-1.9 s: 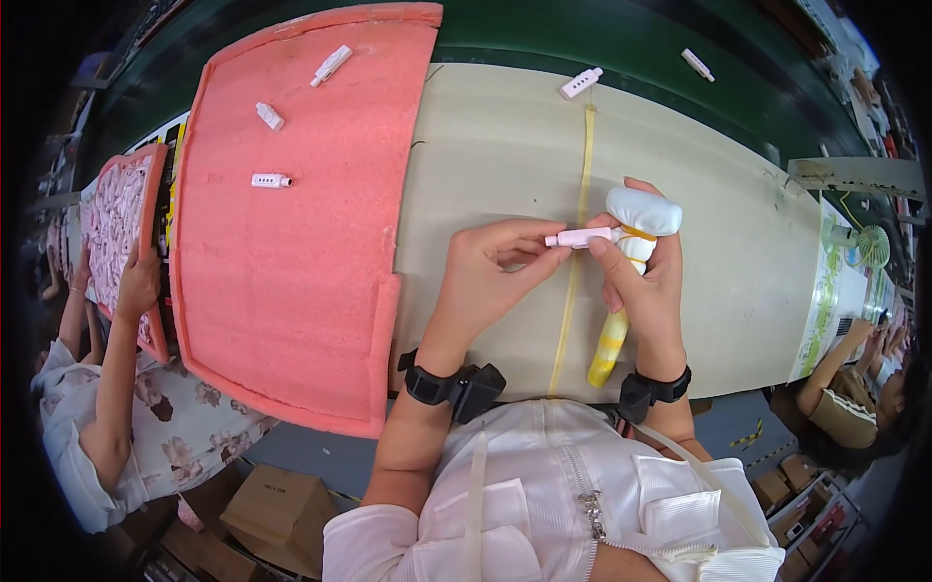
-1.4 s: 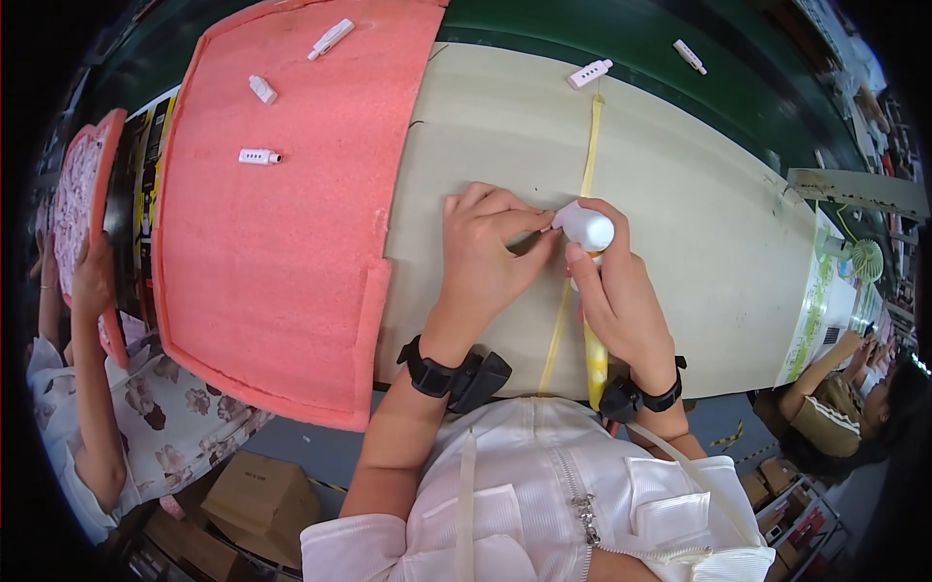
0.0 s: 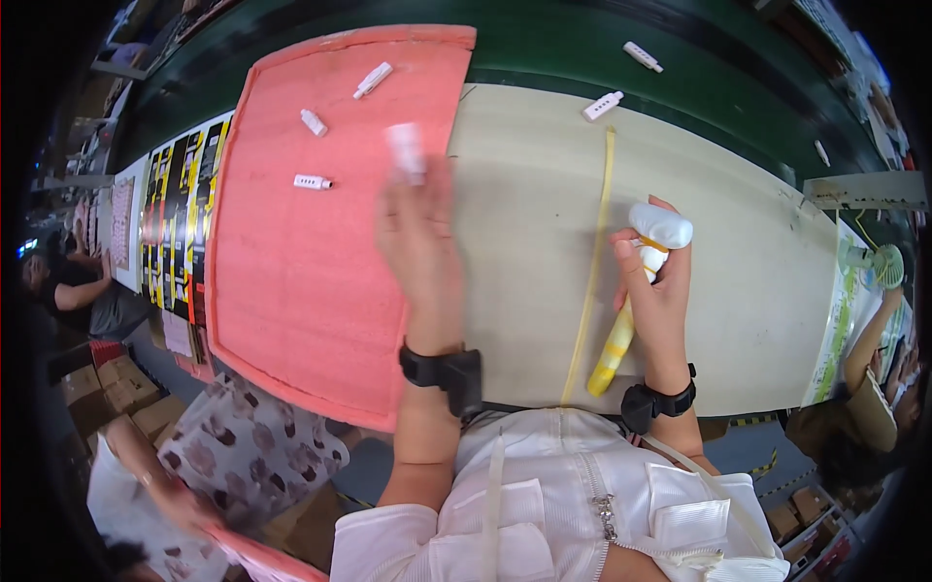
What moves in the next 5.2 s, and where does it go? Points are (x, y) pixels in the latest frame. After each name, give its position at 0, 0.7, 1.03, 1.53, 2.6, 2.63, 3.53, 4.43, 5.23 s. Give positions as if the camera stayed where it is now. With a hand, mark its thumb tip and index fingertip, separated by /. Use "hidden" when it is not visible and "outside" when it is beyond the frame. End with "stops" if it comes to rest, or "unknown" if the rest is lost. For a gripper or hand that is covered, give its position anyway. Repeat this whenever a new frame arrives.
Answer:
white-headed mallet with yellow handle: (641, 284) (643, 278) (619, 298) (620, 292) (637, 277) (637, 276) (625, 276) stops
pink foam tray: (328, 226) (328, 226) (328, 226) (328, 226) (328, 226) (328, 226) (259, 221) (287, 198) (287, 198)
small pale pink plastic part: (406, 151) (244, 122) stops
small pale pink plastic part: (603, 105) (594, 110) (576, 233) (585, 236) (602, 218) (581, 195) (306, 138) stops
small pale pink plastic part: (642, 57) (642, 57) (642, 57) (642, 57) (642, 57) (642, 57) (642, 57) (575, 196) (579, 224)
left hand: (416, 171)/(427, 157) (603, 124)/(594, 105) (580, 246)/(574, 218) (565, 248)/(568, 232) (571, 229)/(572, 212) (546, 209)/(546, 192) (346, 176)/(324, 146) (556, 218)/(557, 195) (568, 247)/(571, 230)
right hand: (620, 241)/(648, 202) (623, 239)/(649, 199) (611, 258)/(616, 219) (605, 261)/(612, 217) (612, 239)/(648, 198) (614, 237)/(647, 196) (602, 244)/(626, 201) (614, 244)/(619, 206) (601, 238)/(622, 202)

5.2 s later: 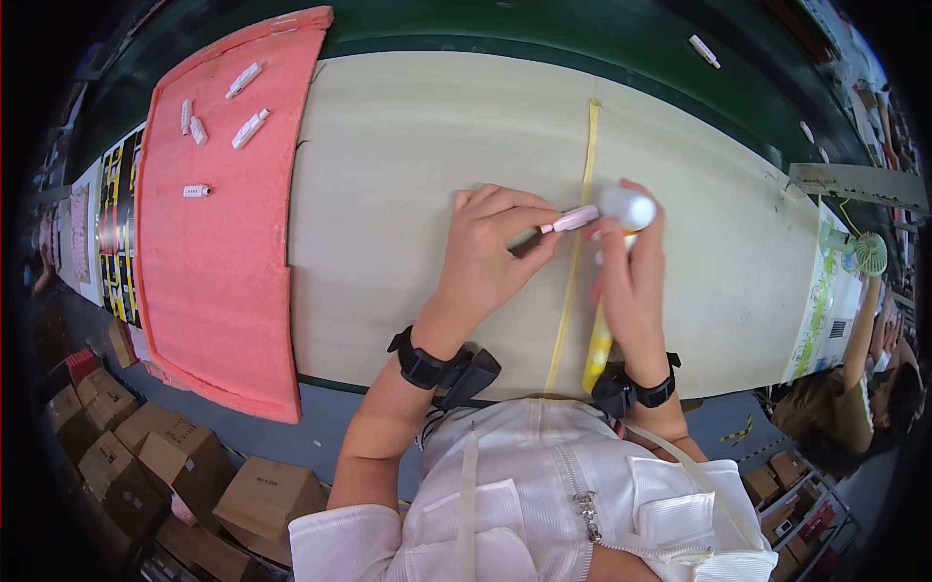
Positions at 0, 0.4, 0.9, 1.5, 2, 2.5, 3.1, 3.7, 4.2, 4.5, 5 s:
white-headed mallet with yellow handle: (615, 272) (624, 270) (619, 271) (621, 273) (615, 270) (605, 268) (599, 265) (594, 283) (602, 274) (624, 267) (621, 265)
small pale pink plastic part: (572, 220) (611, 224) (612, 229) (613, 231) hidden hidden hidden hidden hidden hidden hidden
small pale pink plastic part: (705, 51) (705, 51) (705, 51) (705, 51) (705, 51) (705, 51) (609, 19) (563, 211) (564, 214) (592, 224) (590, 229)
left hand: (552, 237)/(556, 219) (572, 241)/(580, 223) (569, 242)/(580, 223) (571, 234)/(582, 214) unknown
right hand: (590, 229)/(612, 188) (601, 229)/(632, 183) (592, 232)/(621, 185) (594, 234)/(626, 188) (593, 229)/(619, 184) (582, 233)/(608, 188) (579, 232)/(601, 187) (582, 242)/(589, 194) (586, 230)/(595, 187) (606, 219)/(630, 180) (598, 223)/(624, 183)

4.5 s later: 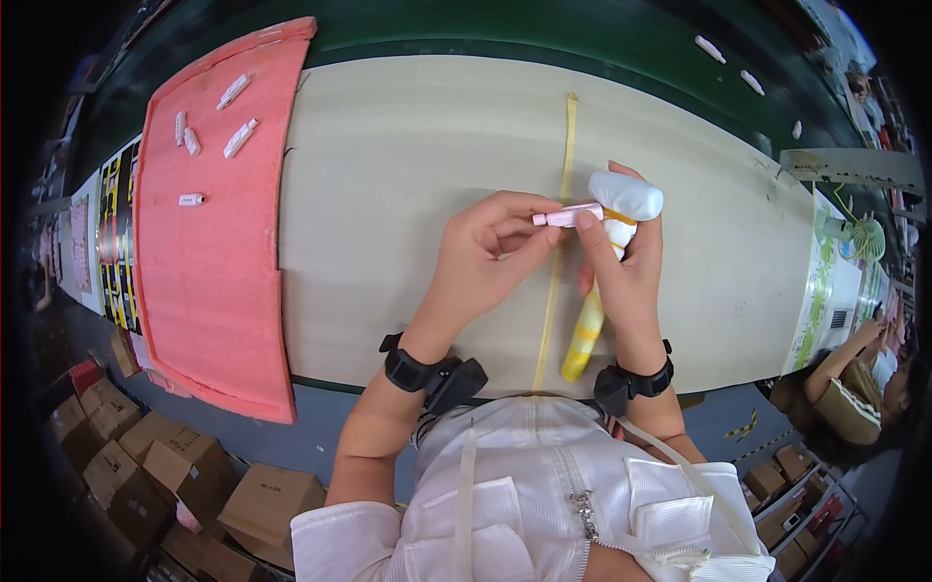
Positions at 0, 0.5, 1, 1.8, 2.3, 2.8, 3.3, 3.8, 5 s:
white-headed mallet with yellow handle: (607, 259) (605, 258) (596, 255) (589, 254) (579, 249) (574, 247) (587, 270) (597, 269) (597, 252)
pink foam tray: (211, 227) (211, 227) (211, 227) (231, 219) (249, 180) stops
small pale pink plastic part: (569, 217) (570, 222) (198, 100) stops
small pale pink plastic part: (709, 48) (709, 48) (709, 48) (709, 48) (709, 48) (626, 132) (556, 204) (555, 201) (351, 108)
left hand: (557, 235)/(556, 218) (557, 231)/(562, 217) (267, 182)/(284, 160) (409, 191)/(315, 168) (516, 76)/(508, 25) (594, 16)/(608, 3) (536, 212)/(528, 198) (537, 216)/(540, 202) (366, 147)/(374, 132)
right hand: (586, 212)/(610, 172) (579, 216)/(605, 176) (576, 214)/(590, 177) (565, 223)/(583, 177) (558, 227)/(582, 177) (554, 223)/(576, 174) (578, 236)/(579, 191) (578, 230)/(588, 182) (565, 225)/(592, 177)

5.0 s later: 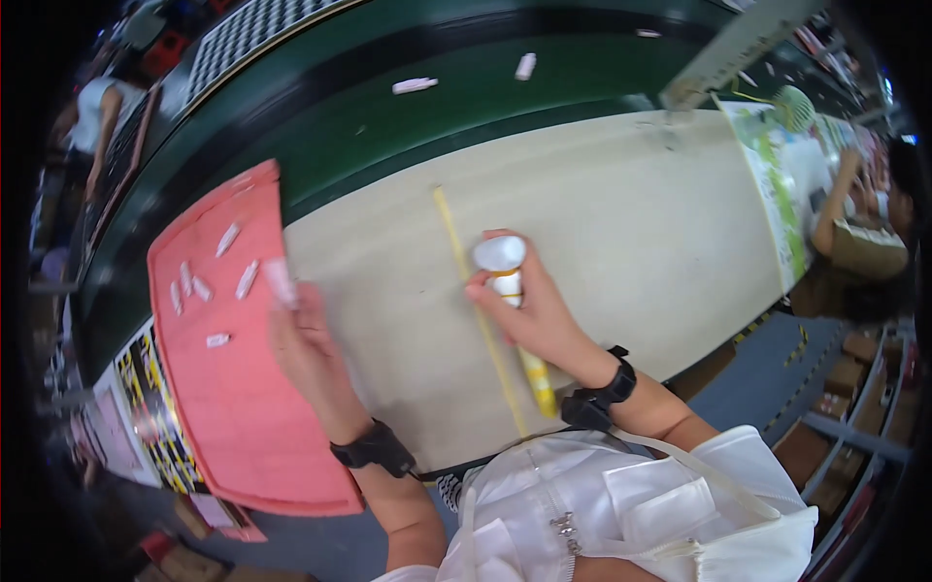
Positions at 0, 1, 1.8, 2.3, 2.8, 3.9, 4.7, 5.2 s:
white-headed mallet with yellow handle: (513, 303) (503, 307) (503, 330) (522, 306) (521, 303) (509, 313) (495, 340) (519, 311)
small pale pink plastic part: (281, 282) (218, 340) stops
small pale pink plastic part: (414, 84) (402, 176) (449, 295) (470, 288) (331, 264) (218, 328) stops
small pale pink plastic part: (526, 65) (526, 65) (526, 65) (526, 65) (526, 65) (408, 260) (437, 310) (453, 301)
left hand: (309, 302)/(311, 285) (393, 191)/(386, 179) (460, 302)/(454, 285) (465, 296)/(469, 285) (339, 297)/(338, 281) (427, 260)/(414, 247) (464, 312)/(456, 302) (470, 310)/(464, 296)
right hand: (472, 296)/(481, 243) (474, 291)/(478, 243) (472, 301)/(466, 261) (478, 286)/(495, 230) (481, 283)/(493, 232) (483, 288)/(478, 248) (478, 318)/(469, 272) (480, 289)/(489, 239)

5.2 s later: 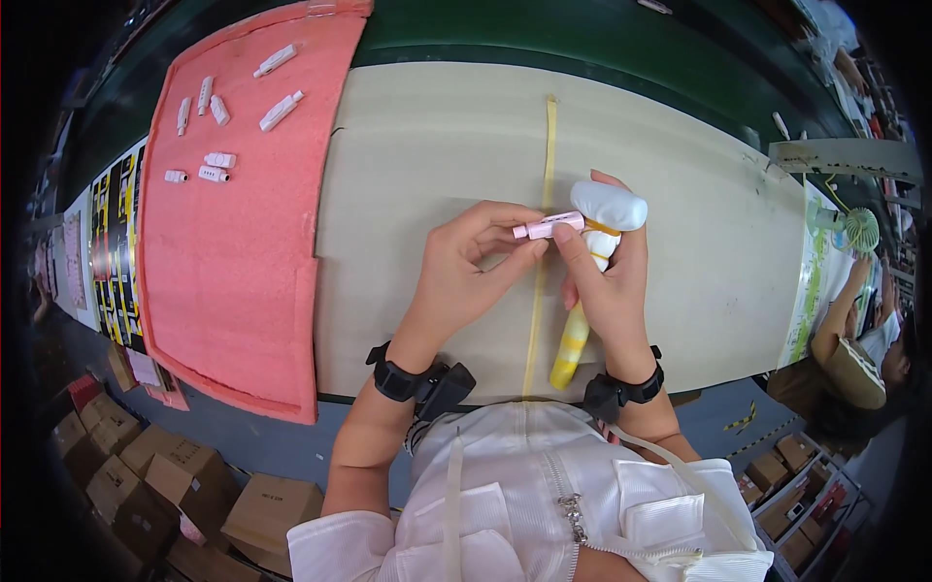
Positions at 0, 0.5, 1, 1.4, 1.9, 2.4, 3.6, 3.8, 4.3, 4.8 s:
white-headed mallet with yellow handle: (591, 268) (587, 269) (579, 267) (570, 266) (564, 260) (565, 264) (598, 264) (593, 268) stops
small pale pink plastic part: (550, 226) (552, 228) (239, 169) (235, 99) stops
small pale pink plastic part: (654, 6) hidden hidden hidden outside (563, 83) (540, 232) (547, 238) stops
left hand: (539, 243)/(541, 225) (537, 245)/(544, 221) (275, 175)/(293, 153) (478, 89)/(482, 81) outside (525, 106)/(523, 80) (520, 243)/(522, 222) (537, 250)/(537, 228) (528, 250)/(534, 235) (534, 258)/(527, 235)
right hand: (565, 226)/(588, 180) (556, 228)/(585, 183) (549, 229)/(574, 185) (541, 235)/(563, 186) (536, 239)/(559, 184) (540, 239)/(557, 188) (576, 216)/(594, 177) (564, 226)/(591, 178) (551, 239)/(583, 179) (554, 235)/(583, 181)

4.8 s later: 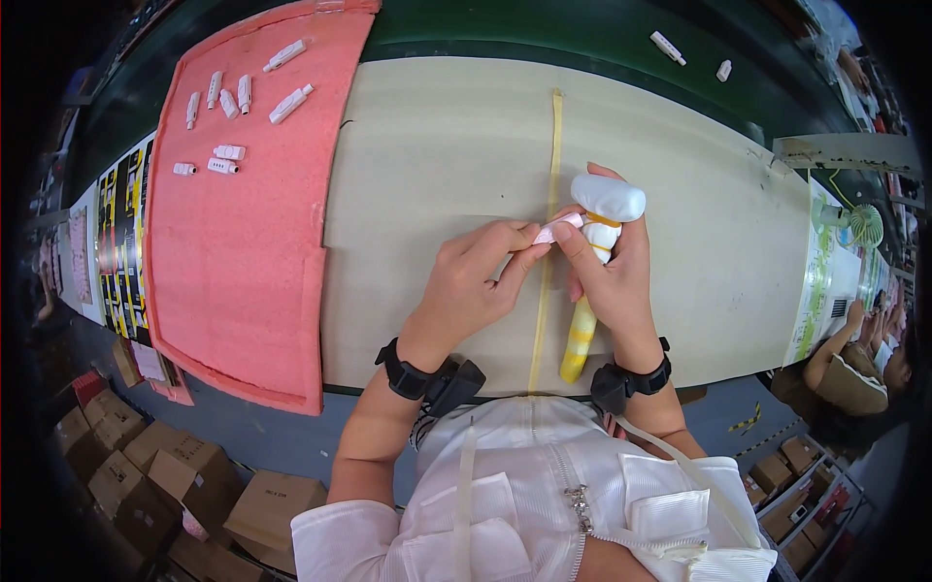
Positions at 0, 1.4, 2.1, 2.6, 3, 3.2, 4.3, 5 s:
white-headed mallet with yellow handle: (594, 262) (590, 258) (593, 259) (584, 275) (570, 273) (604, 254) (588, 259) (582, 255)
small pale pink plastic part: (558, 228) (191, 148) stops
small pale pink plastic part: (667, 47) (667, 47) (618, 97) (544, 201) (532, 212) (548, 212) (246, 152) (214, 134)
small pale pink plastic part: (724, 70) (724, 70) (724, 70) (724, 70) (724, 70) (724, 70) (724, 70) outside
left hand: (541, 248)/(533, 226) (476, 76)/(486, 66) (557, 112)/(555, 91) (531, 225)/(530, 210) (534, 227)/(533, 213) (539, 232)/(540, 212) (299, 133)/(312, 116) (535, 18)/(520, 0)
right hand: (560, 225)/(589, 173) (563, 225)/(584, 174) (569, 223)/(585, 176) (566, 238)/(568, 195) (561, 235)/(565, 190) (587, 210)/(605, 172) (558, 225)/(582, 174) (552, 224)/(574, 174)

